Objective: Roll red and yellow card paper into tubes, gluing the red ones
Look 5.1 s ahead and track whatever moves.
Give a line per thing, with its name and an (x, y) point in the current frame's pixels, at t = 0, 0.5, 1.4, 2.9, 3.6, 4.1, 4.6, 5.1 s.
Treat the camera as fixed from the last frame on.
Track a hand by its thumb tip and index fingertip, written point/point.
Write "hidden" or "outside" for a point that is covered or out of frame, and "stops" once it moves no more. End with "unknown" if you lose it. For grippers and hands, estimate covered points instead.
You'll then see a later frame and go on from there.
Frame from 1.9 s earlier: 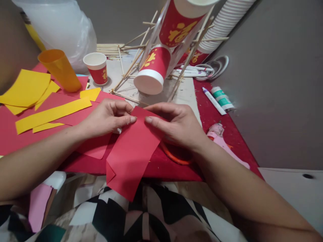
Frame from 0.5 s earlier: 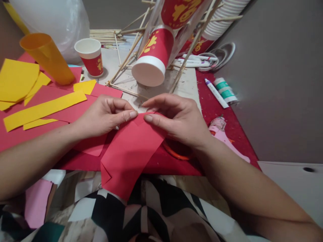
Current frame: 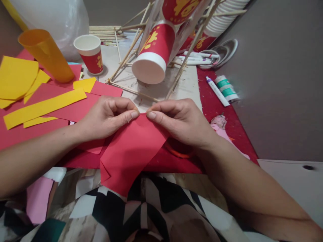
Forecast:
red card paper piece with folded corners: (131, 152) (141, 138) (173, 131) (143, 125) (140, 124) (149, 93) (154, 86) (153, 83)
left hand: (141, 114)/(136, 120) (134, 106)/(139, 100) (124, 132)/(147, 135) (133, 118)/(124, 115) (130, 112)/(127, 109) (127, 95)/(115, 88) (127, 91)/(119, 79) (126, 92)/(120, 79)
right hand: (145, 115)/(146, 122) (152, 106)/(156, 112) (213, 62)/(207, 75) (150, 126)/(138, 122) (149, 128)/(137, 123) (204, 96)/(225, 45) (191, 91)/(174, 96) (199, 81)/(179, 108)

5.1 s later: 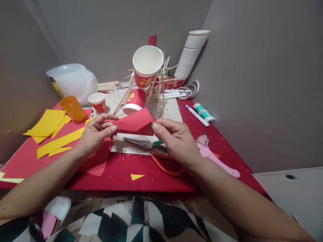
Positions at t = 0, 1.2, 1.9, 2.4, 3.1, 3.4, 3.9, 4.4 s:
red card paper piece with folded corners: (134, 123) (138, 131) (132, 145) (132, 145) (130, 146) (130, 147) (130, 146) (133, 144)
left hand: (120, 128)/(117, 120) (130, 140)/(130, 126) (136, 164)/(141, 130) (136, 162)/(137, 148) (134, 160)/(138, 141) (135, 158)/(139, 141) (137, 161)/(139, 142) (134, 160)/(139, 131)
right hand: (151, 124)/(150, 136) (142, 139)/(140, 143) (139, 150)/(138, 151) (136, 151)/(133, 140) (144, 140)/(134, 137) (143, 143)/(133, 138) (139, 143)/(138, 144) (142, 141)/(141, 141)

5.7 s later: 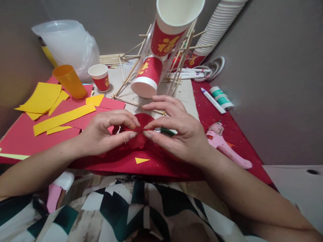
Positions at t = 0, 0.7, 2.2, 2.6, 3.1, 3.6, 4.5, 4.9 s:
red card paper piece with folded corners: (140, 132) (140, 140) (133, 117) (122, 99) (126, 99) (129, 101) (134, 104) (137, 106)
left hand: (136, 135)/(134, 134) (138, 138)/(137, 139) (128, 114)/(122, 118) (110, 93)/(103, 98) (118, 96)/(107, 102) (118, 97)/(111, 100) (119, 101)/(114, 104) (122, 105)/(117, 108)
right hand: (146, 132)/(146, 132) (145, 137)/(145, 138) (170, 112)/(164, 99) (145, 121)/(146, 122) (148, 112)/(150, 123) (150, 112)/(151, 122) (149, 116)/(144, 109) (145, 122)/(144, 109)

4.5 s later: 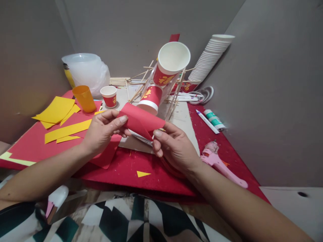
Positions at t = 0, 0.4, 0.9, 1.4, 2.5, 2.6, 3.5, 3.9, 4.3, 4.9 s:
red card paper piece with folded corners: (141, 121) (144, 123) (142, 125) (141, 124) (142, 133) (141, 132) (140, 124) (140, 123) (141, 124) (143, 124)
left hand: (130, 118)/(125, 120) (132, 122)/(127, 124) (132, 118)/(124, 120) (132, 118)/(124, 121) (137, 143)/(137, 142) (136, 138)/(135, 138) (134, 122)/(124, 124) (134, 124)/(123, 124) (137, 124)/(130, 130) (134, 127)/(129, 115)
right hand: (153, 132)/(148, 125) (150, 137)/(149, 126) (151, 138)/(150, 142) (156, 134)/(156, 138) (144, 156)/(144, 156) (145, 154)/(148, 156) (145, 141)/(148, 134) (147, 138)/(145, 131) (148, 135)/(147, 131) (151, 132)/(152, 130)

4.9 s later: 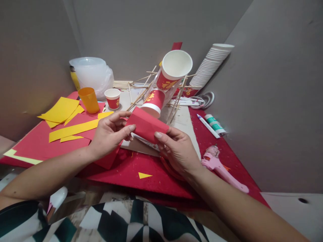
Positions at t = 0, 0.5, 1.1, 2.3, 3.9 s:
red card paper piece with folded corners: (147, 126) (149, 128) (147, 128) (153, 125) (142, 135)
left hand: (139, 128)/(134, 117) (140, 124)/(135, 131) (141, 125)/(133, 133) (122, 115)/(126, 106) (129, 124)/(130, 122)
right hand: (154, 133)/(155, 132) (156, 134)/(155, 132) (154, 134)/(153, 132) (161, 129)/(162, 134) unknown

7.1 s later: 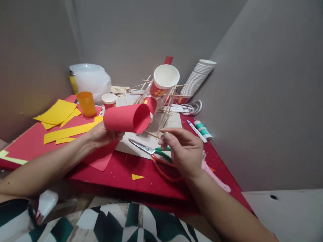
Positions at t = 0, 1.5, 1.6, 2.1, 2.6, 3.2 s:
red card paper piece with folded corners: (127, 118) (136, 139) (137, 132) (145, 154) (147, 150) (152, 138)
left hand: (125, 123)/(124, 121) (133, 131)/(133, 126) (131, 131)/(129, 124) (126, 150)/(128, 141) (132, 149)/(133, 144) (130, 139)/(130, 131)
right hand: (162, 134)/(160, 132) (153, 152)/(147, 148) (159, 147)/(160, 133) (176, 120)/(169, 133) (156, 136)/(154, 148) (160, 134)/(158, 134)

